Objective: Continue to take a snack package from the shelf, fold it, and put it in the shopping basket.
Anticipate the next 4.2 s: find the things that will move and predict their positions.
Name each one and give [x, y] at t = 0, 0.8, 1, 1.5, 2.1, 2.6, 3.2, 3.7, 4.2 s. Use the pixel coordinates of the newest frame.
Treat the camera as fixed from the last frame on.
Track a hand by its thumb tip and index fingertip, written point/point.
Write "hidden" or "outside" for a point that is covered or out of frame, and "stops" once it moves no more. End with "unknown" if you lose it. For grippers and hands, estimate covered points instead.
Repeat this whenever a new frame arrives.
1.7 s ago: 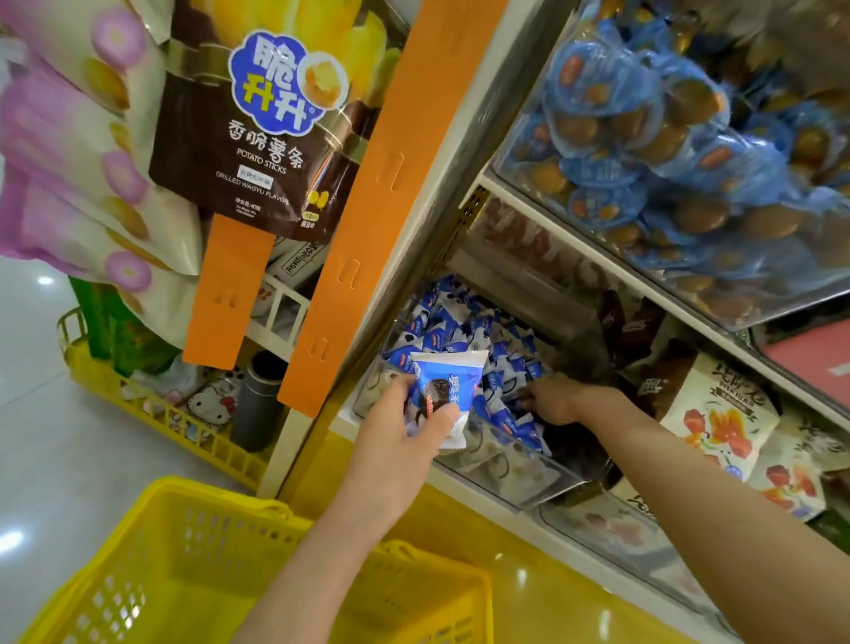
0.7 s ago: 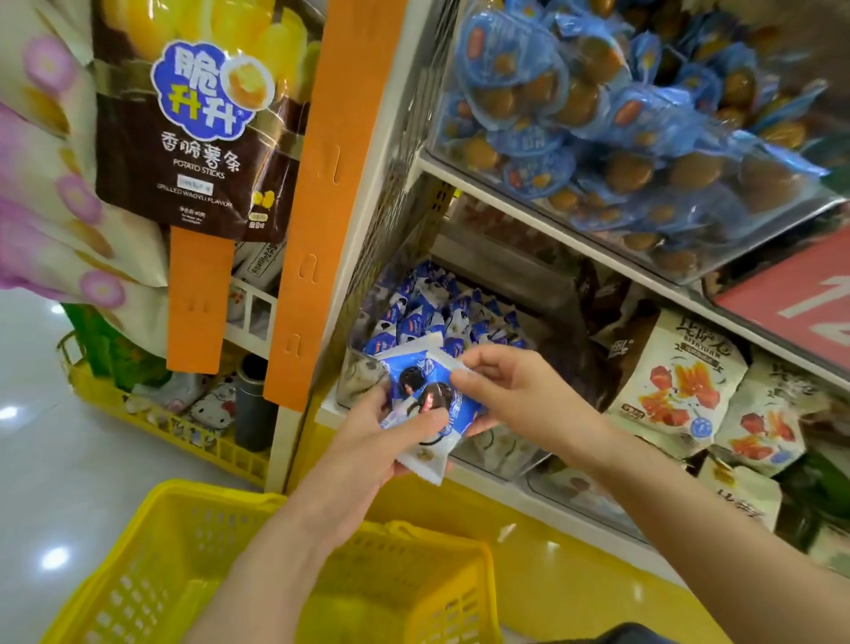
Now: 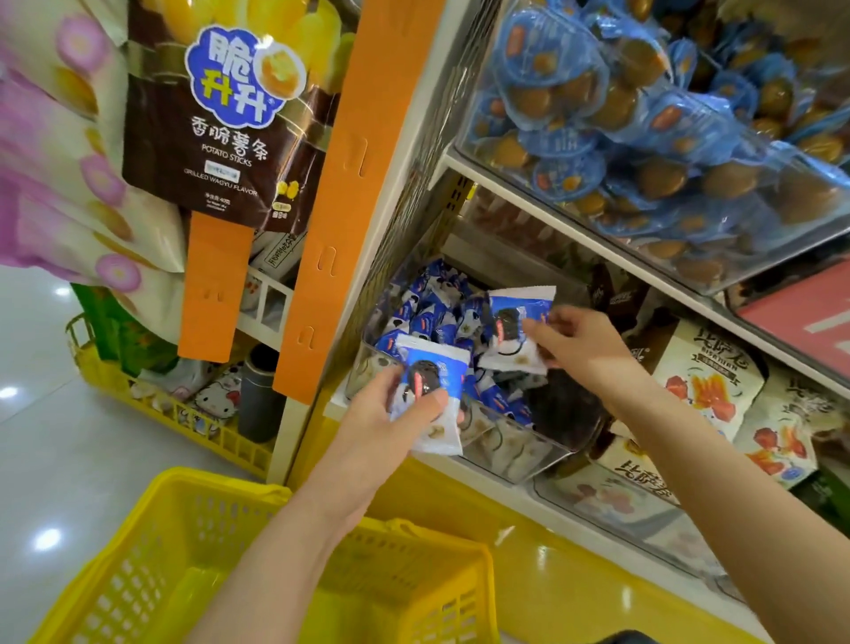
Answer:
blue and white Oreo packet: [515, 328] [502, 362] [503, 361] hidden hidden hidden hidden hidden hidden
blue and white Oreo packet: [429, 393] [409, 378] [415, 382] [435, 440] [423, 474] [420, 457] [431, 515] [450, 474] [436, 447]
left hand: [448, 393]/[448, 370] [424, 373]/[412, 346] [433, 382]/[421, 352] [438, 416]/[442, 410] [424, 413]/[434, 435] [415, 432]/[413, 417] [435, 463]/[447, 484] [418, 448]/[414, 452] [416, 443]/[434, 436]
right hand: [522, 316]/[524, 328] [492, 356]/[507, 373] [490, 350]/[505, 374] [444, 391]/[435, 400] [439, 429]/[438, 436] [419, 498]/[434, 451] [441, 461]/[445, 468] [467, 450]/[466, 452] [457, 460]/[454, 442]

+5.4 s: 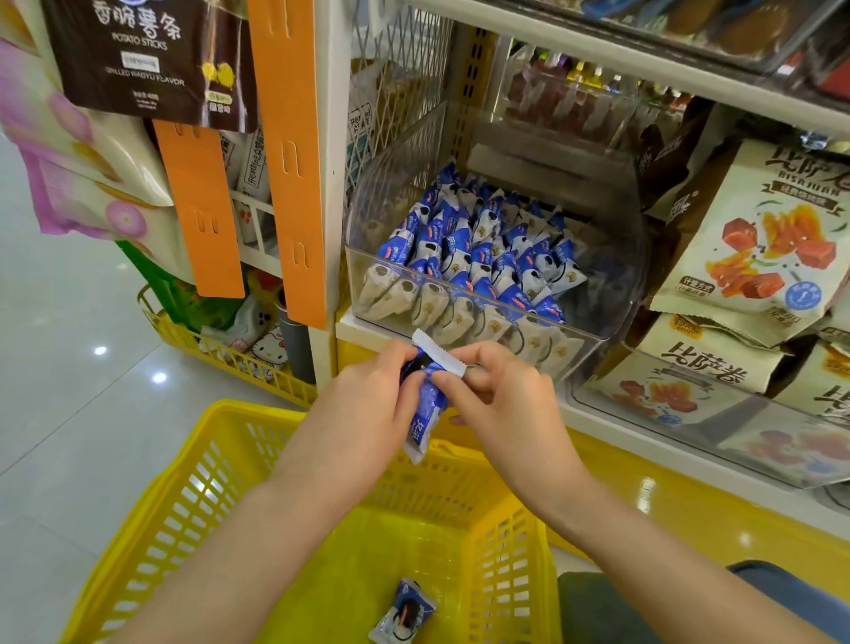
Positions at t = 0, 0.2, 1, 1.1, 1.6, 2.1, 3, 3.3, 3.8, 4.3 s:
blue and white Oreo packet: [425, 394] [418, 396] [432, 372] [428, 368] [424, 339] [437, 294] [564, 261] [578, 270] [558, 271] hidden
left hand: [428, 367]/[427, 348] [410, 354]/[411, 344] [402, 367]/[427, 324] [400, 354]/[428, 321] [436, 330]/[438, 316] [439, 303]/[446, 276] [434, 261]/[446, 263] [425, 260]/[440, 265] [424, 258]/[442, 260] [404, 264]/[415, 274]
right hand: [430, 370]/[434, 367] [420, 368]/[428, 358] [430, 353]/[428, 341] [426, 351]/[429, 327] [431, 329]/[428, 329] [439, 312]/[442, 278] [555, 273]/[579, 256] [574, 263]/[588, 246] [539, 271]/[549, 272] [435, 178]/[441, 186]

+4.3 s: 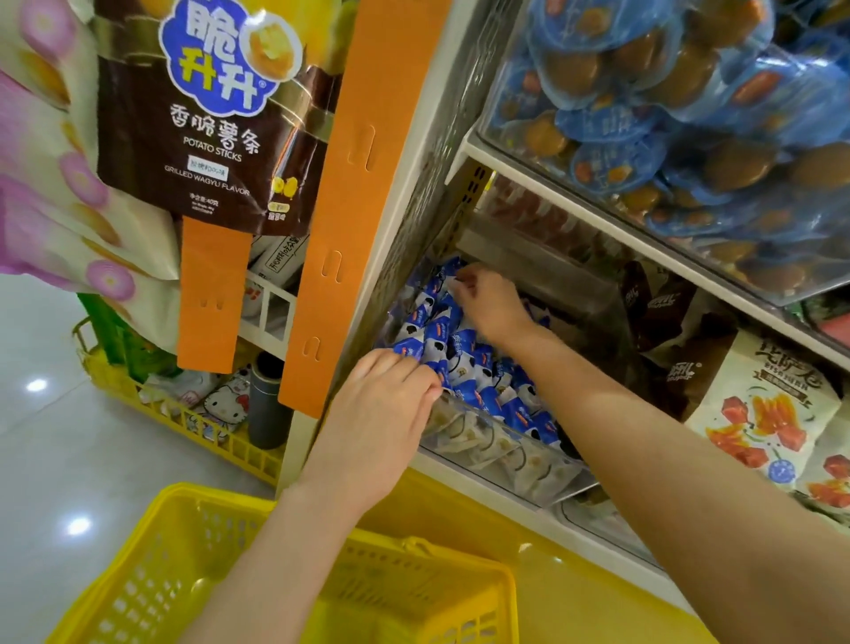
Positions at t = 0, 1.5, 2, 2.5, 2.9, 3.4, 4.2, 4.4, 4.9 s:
blue and white Oreo packet: [458, 289] [457, 462] [408, 555] [448, 503] [442, 516] [432, 531] [433, 591] [436, 522] [415, 501]
left hand: [434, 386]/[438, 391] [466, 468]/[467, 439] [404, 487]/[406, 520] [450, 515]/[429, 493] [427, 510]/[415, 484] [403, 501]/[412, 513] [414, 504]/[431, 524] [393, 490]/[401, 512] [403, 485]/[431, 494]
right hand: [450, 280]/[451, 284] [473, 417]/[467, 427] [415, 503]/[418, 512] [480, 463]/[473, 482] [459, 485]/[445, 482] [440, 522]/[449, 504] [433, 528]/[432, 527] [455, 510]/[453, 509] [443, 528]/[441, 498]

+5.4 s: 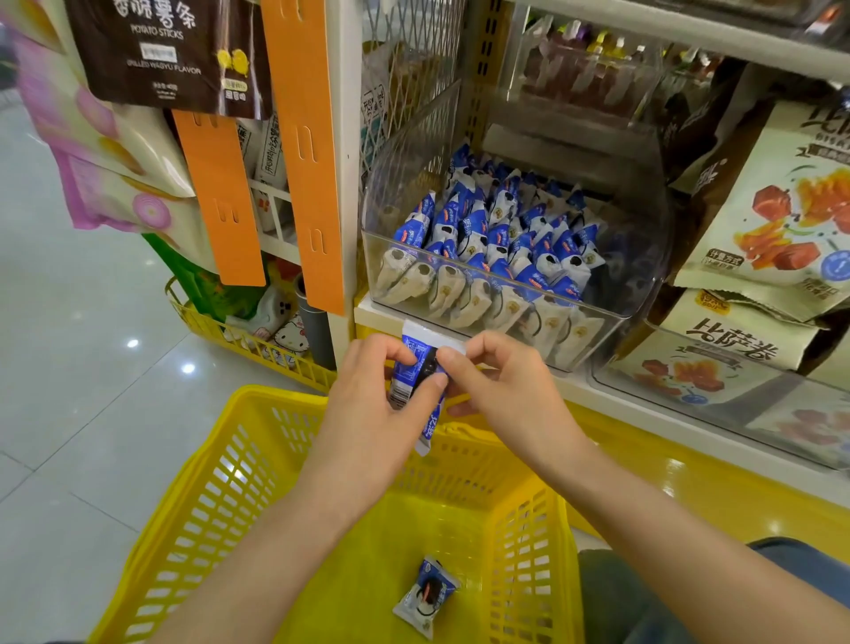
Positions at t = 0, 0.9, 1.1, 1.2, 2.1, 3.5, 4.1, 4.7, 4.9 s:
blue and white Oreo packet: [422, 382] [409, 384] [419, 379] [422, 377] [422, 338] [438, 354] [414, 300] [383, 242] [376, 241]
left hand: [439, 372]/[418, 360] [396, 349]/[402, 355] [407, 364]/[420, 339] [404, 364]/[422, 339] [416, 361]/[411, 335] [452, 372]/[435, 346] [425, 294]/[420, 278] [386, 229]/[383, 218] [377, 228]/[373, 219]
right hand: [435, 349]/[451, 372] [398, 373]/[407, 348] [417, 362]/[407, 343] [417, 360]/[408, 340] [448, 328]/[443, 326] [461, 311]/[458, 315] [432, 299]/[422, 285] [452, 174]/[472, 195] [467, 164]/[476, 184]

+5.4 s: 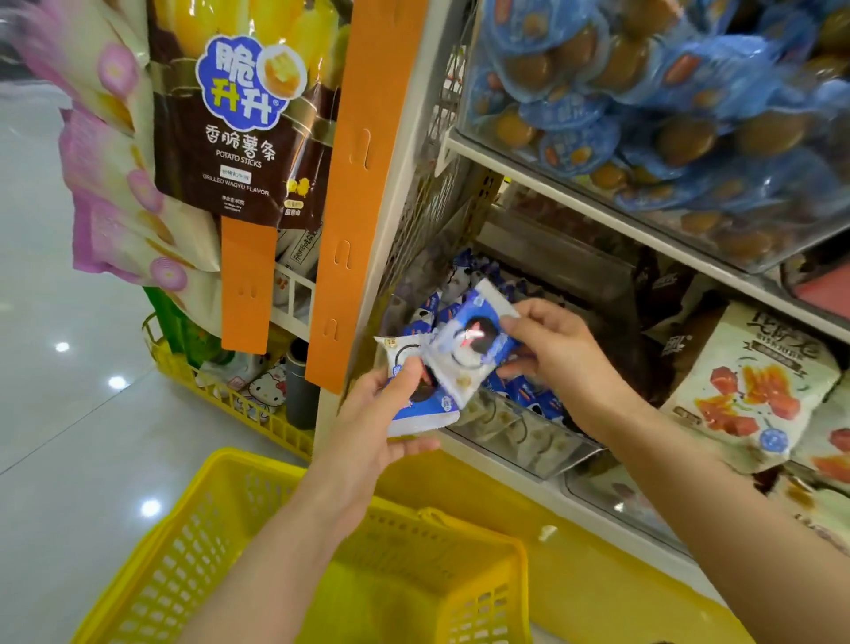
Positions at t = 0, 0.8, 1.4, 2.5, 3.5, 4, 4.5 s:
blue and white Oreo packet: [417, 386] [469, 368] [474, 259] hidden hidden hidden hidden
blue and white Oreo packet: [471, 341] [410, 414] [379, 384] [392, 378] [425, 447] [423, 472] [424, 519]
left hand: [423, 369]/[426, 368] [430, 403]/[434, 385] [389, 363]/[393, 354] [389, 373]/[396, 356] [433, 440]/[420, 427] [405, 436]/[419, 439] [420, 455]/[431, 473]
right hand: [496, 316]/[499, 331] [462, 345]/[462, 361] [470, 261]/[474, 266] [427, 298]/[417, 305] [452, 412]/[452, 422] [421, 475]/[438, 416] [432, 463]/[431, 472]

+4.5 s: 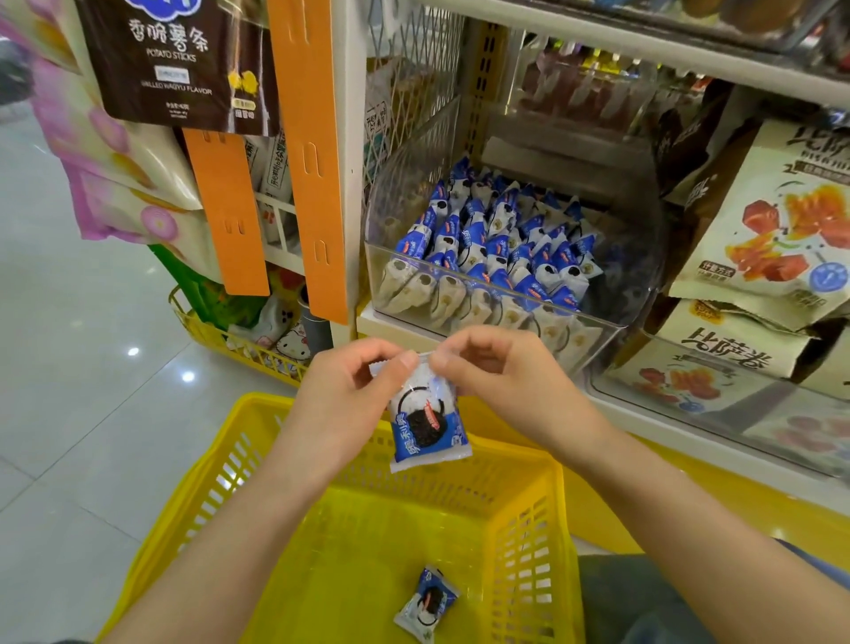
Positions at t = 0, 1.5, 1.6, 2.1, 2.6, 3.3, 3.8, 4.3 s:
blue and white Oreo packet: [424, 413] [422, 371] [424, 379] [413, 387] [423, 376] [399, 348] [429, 363] [405, 305]
left hand: [414, 351]/[426, 367] [435, 359]/[424, 333] [440, 364]/[428, 343] [399, 353]/[406, 351] [403, 346]/[415, 342] [377, 345]/[404, 336] [442, 375]/[445, 348] [414, 298]/[416, 281]
right hand: [427, 358]/[425, 365] [437, 339]/[446, 360] [429, 350]/[442, 367] [411, 353]/[419, 356] [413, 346]/[417, 327] [409, 344]/[406, 302] [446, 306]/[435, 334] [454, 235]/[432, 252]

